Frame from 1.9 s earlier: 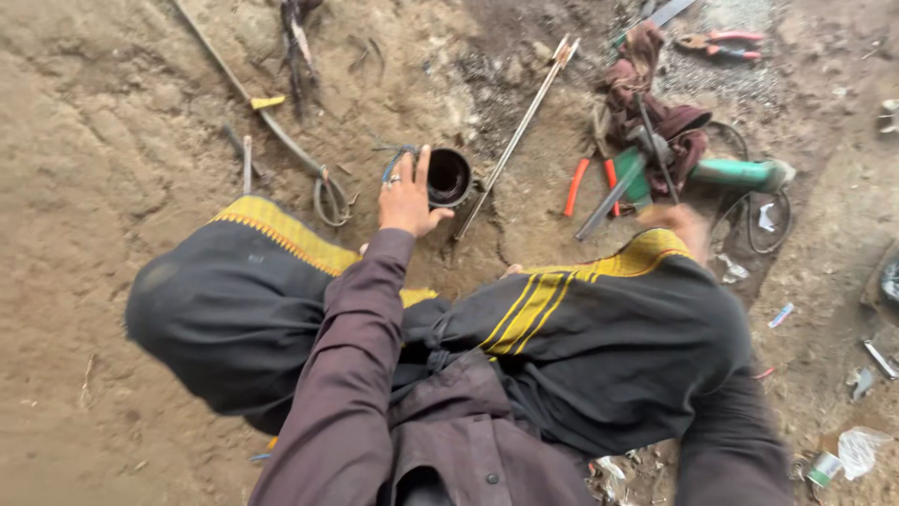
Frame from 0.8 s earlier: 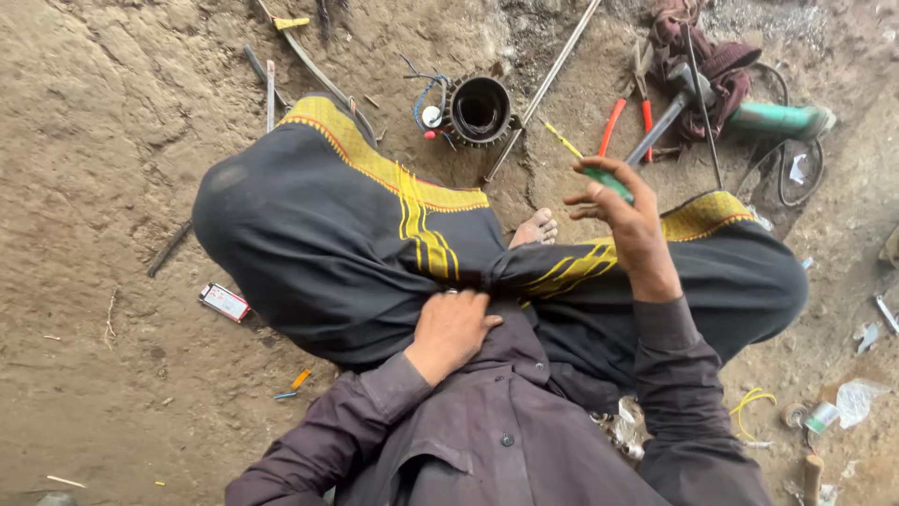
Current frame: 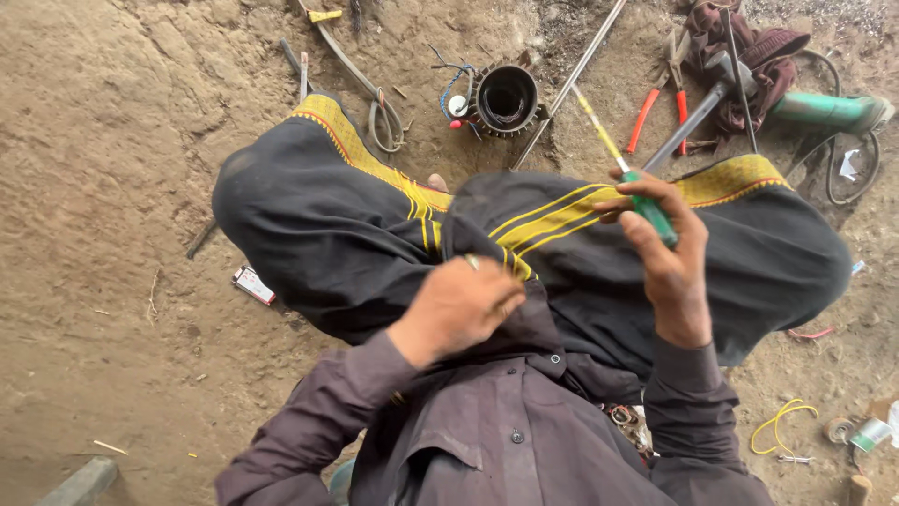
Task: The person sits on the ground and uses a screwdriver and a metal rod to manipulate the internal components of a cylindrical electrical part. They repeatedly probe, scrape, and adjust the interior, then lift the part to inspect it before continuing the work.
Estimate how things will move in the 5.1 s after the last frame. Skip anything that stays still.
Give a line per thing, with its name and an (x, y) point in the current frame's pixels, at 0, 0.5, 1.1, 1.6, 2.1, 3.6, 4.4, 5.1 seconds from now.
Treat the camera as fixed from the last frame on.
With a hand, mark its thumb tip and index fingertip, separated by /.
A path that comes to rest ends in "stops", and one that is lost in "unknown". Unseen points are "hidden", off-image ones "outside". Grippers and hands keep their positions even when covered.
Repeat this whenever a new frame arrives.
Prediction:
green-handled screwdriver with yellow shaft: (620, 162) (569, 157) (575, 102) (575, 102) (575, 102) (575, 102) (575, 102) (608, 85)
left hand: (508, 293)/(499, 279) (496, 306)/(491, 299) (497, 304)/(492, 300) (482, 296)/(476, 296) (501, 297)/(487, 285) (497, 292)/(489, 262) (528, 222)/(513, 224) (501, 143)/(489, 93)
right hand: (621, 217)/(619, 189) (571, 172)/(576, 161) (484, 307)/(484, 308) (464, 309)/(465, 310) (478, 321)/(480, 318) (509, 304)/(507, 292) (577, 192)/(569, 177) (600, 96)/(608, 105)

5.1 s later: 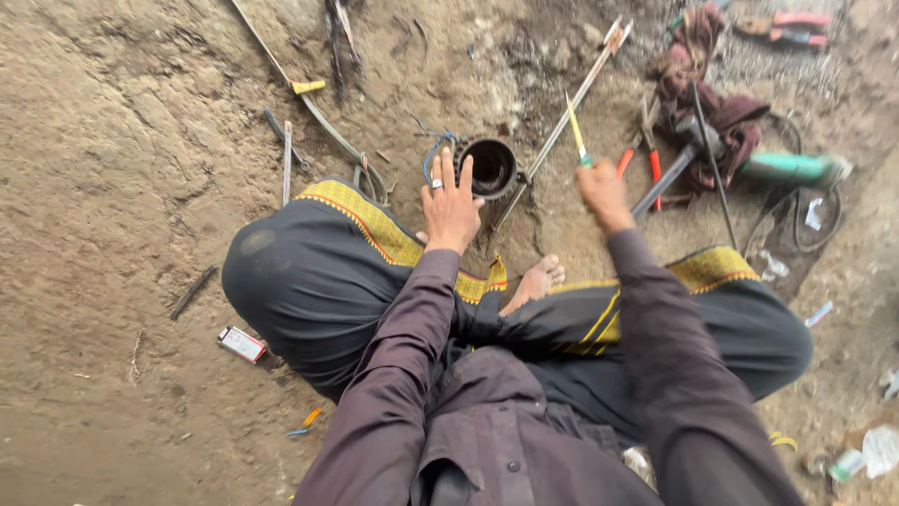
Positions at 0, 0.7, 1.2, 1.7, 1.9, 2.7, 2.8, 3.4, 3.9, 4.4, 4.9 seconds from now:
green-handled screwdriver with yellow shaft: (582, 149) (592, 236) (596, 249) (583, 251) (575, 248) (531, 220) (530, 219) (528, 217) (524, 227) (523, 217) (520, 229)
left hand: (480, 201)/(467, 155) (521, 355)/(516, 350) (527, 374)/(524, 344) (480, 359)/(463, 354) (486, 341)/(478, 337) (463, 161)/(431, 129) (473, 162)/(444, 118) (483, 218)/(470, 132) stops
right hand: (574, 158)/(583, 165) (597, 267)/(593, 258) (597, 280)/(591, 271) (588, 276)/(582, 267) (582, 273)/(579, 260) (545, 236)/(541, 221) (544, 235)/(539, 220) (543, 237)/(538, 226) (535, 254)/(533, 229) (537, 237)/(530, 213) (532, 265)/(528, 231)

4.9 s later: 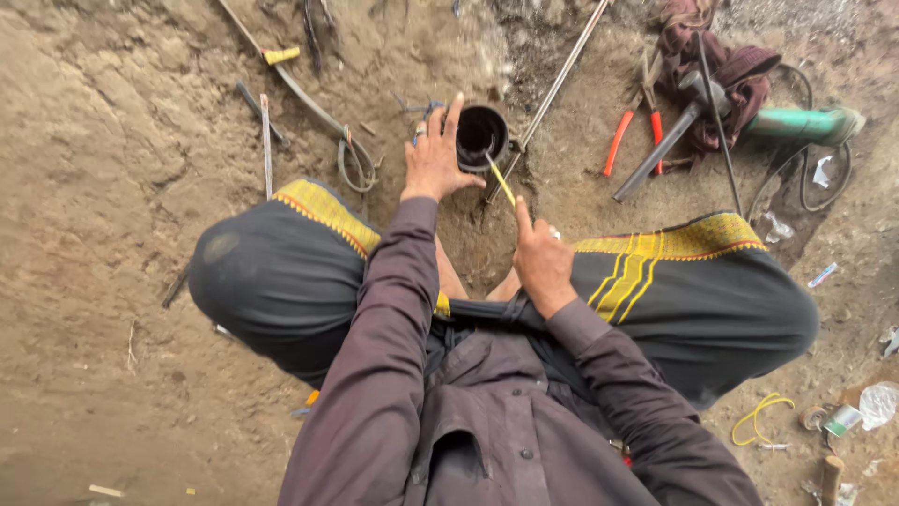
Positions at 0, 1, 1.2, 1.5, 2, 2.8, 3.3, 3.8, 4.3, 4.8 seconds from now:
green-handled screwdriver with yellow shaft: (511, 197) (516, 193) (513, 196) (515, 187) (512, 198) (522, 178) (548, 170) (571, 164) (592, 158) (579, 171)
left hand: (480, 188)/(456, 96) (486, 192)/(460, 100) (485, 190)/(459, 100) (481, 187)/(456, 95) (481, 188)/(458, 99) (485, 183)/(460, 94) (481, 181)/(454, 94) (479, 182)/(455, 102) (482, 147)/(468, 119) (483, 139)/(474, 126)
right hand: (525, 235)/(519, 199) (532, 223)/(523, 193) (522, 228)/(522, 199) (526, 213)/(523, 187) (516, 222)/(521, 201) (535, 195)/(538, 178) (467, 132)/(494, 143) (454, 114)/(474, 108) (609, 157)/(612, 169) (587, 175)/(601, 170)

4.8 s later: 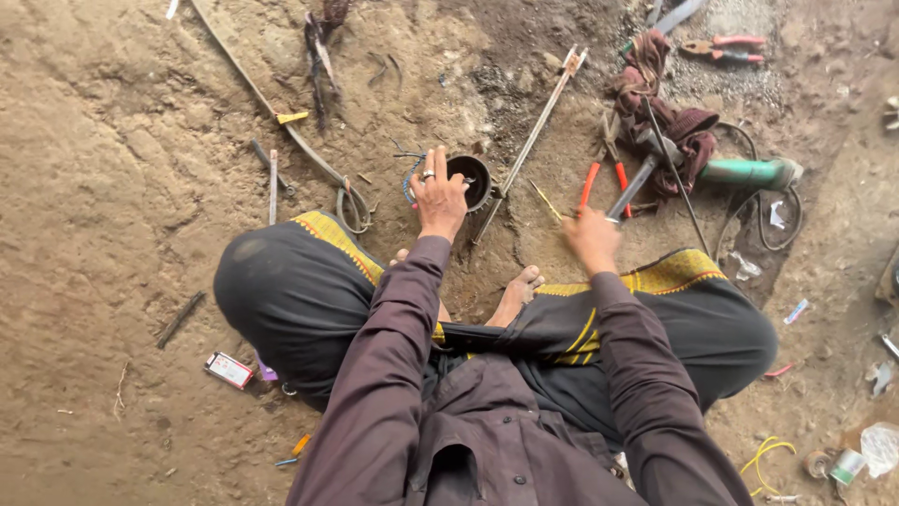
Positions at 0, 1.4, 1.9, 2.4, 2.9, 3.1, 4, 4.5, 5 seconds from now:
finned cylindrical motor housing: (465, 184) (423, 133) (419, 111) (399, 112) (414, 115) (413, 115) (415, 117) (421, 129) (425, 131)
long shiny double metal rod: (532, 141) (582, 153) (532, 236) (476, 203) (468, 200) (470, 196) (468, 184) (481, 180) (475, 182)
left hand: (468, 186)/(461, 176) (430, 167)/(389, 111) (413, 113)/(396, 65) (381, 107)/(373, 70) (396, 105)/(398, 67) (396, 104)/(398, 66) (400, 108)/(399, 71) (389, 85)/(381, 84) (440, 92)/(423, 107)
right hand: (564, 218)/(577, 213) (586, 220)/(579, 230) (594, 329)/(576, 333) (542, 294)/(522, 303) (504, 261)/(474, 264) (501, 247)/(469, 250) (500, 247)/(490, 242) (511, 216)/(523, 238) (498, 218)/(508, 241)

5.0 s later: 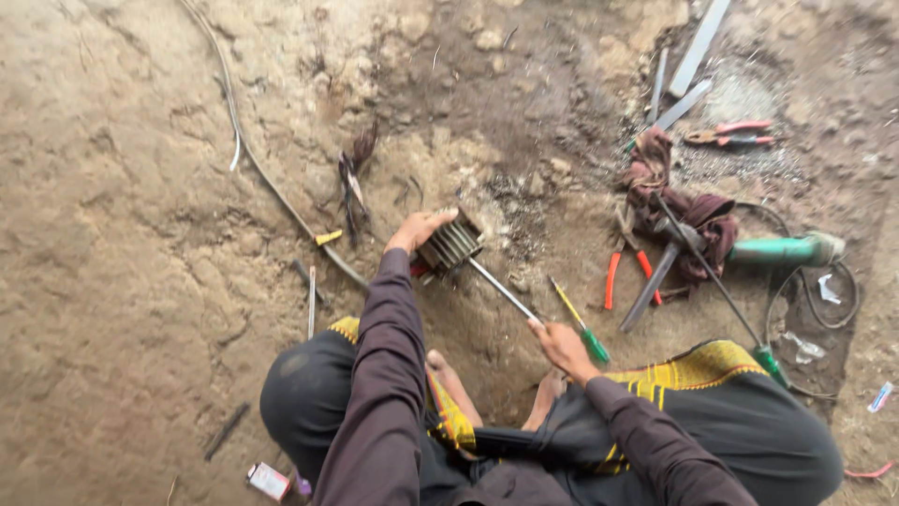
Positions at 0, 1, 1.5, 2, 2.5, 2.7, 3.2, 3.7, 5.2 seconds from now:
finned cylindrical motor housing: (449, 243) (471, 260) (501, 274) (405, 235) (417, 260) (480, 255) (481, 269) (500, 302) (495, 310)
left hand: (460, 210)/(447, 220) (510, 309)/(489, 269) (517, 332)/(509, 283) (333, 266)/(329, 213) (418, 245)/(413, 223) (471, 266)/(465, 231) (497, 286)/(515, 266) (512, 315)/(504, 294) (490, 282)/(513, 268)
right hand: (527, 319)/(541, 339) (644, 255)/(650, 231) (537, 277)/(553, 237) (448, 245)/(462, 189) (443, 275)/(454, 204) (513, 286)/(521, 212) (527, 300)/(530, 250) (546, 334)/(560, 283) (556, 343)/(541, 284)

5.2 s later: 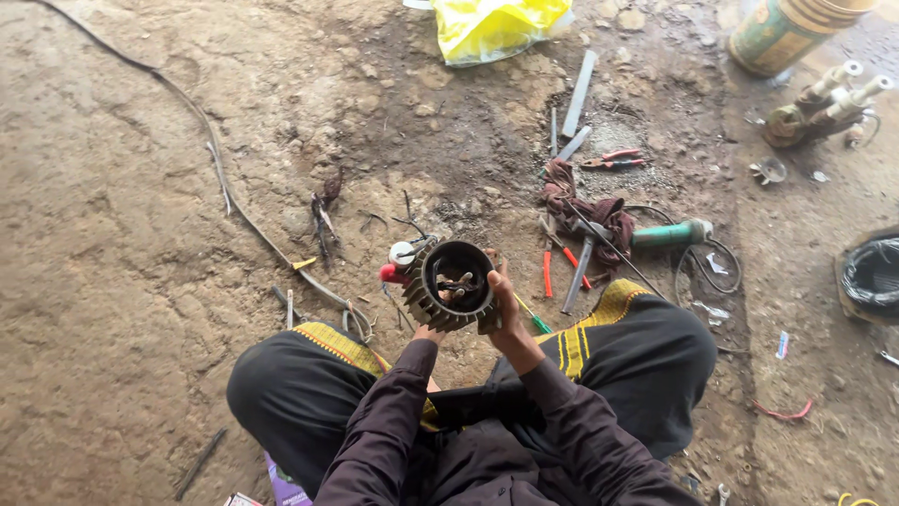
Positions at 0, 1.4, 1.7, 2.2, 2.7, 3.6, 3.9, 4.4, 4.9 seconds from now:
finned cylindrical motor housing: (452, 282) (456, 288) (490, 287) (474, 297) (440, 276) (452, 279) (444, 285) (446, 255) (440, 268)
left hand: (447, 269)/(464, 257) (429, 284)/(453, 275) (447, 284)/(475, 279) (462, 313)/(451, 287) (413, 275)/(396, 251) (413, 271)/(422, 247) (411, 283)/(403, 249) (414, 244)/(416, 218) (417, 269)/(414, 234)
right hand: (496, 276)/(484, 253) (487, 280)/(482, 255) (525, 289)/(535, 247) (504, 300)/(513, 270) (471, 280)/(481, 250) (436, 290)/(446, 265) (514, 259)/(497, 227) (477, 235)/(473, 216) (464, 256)/(459, 231)

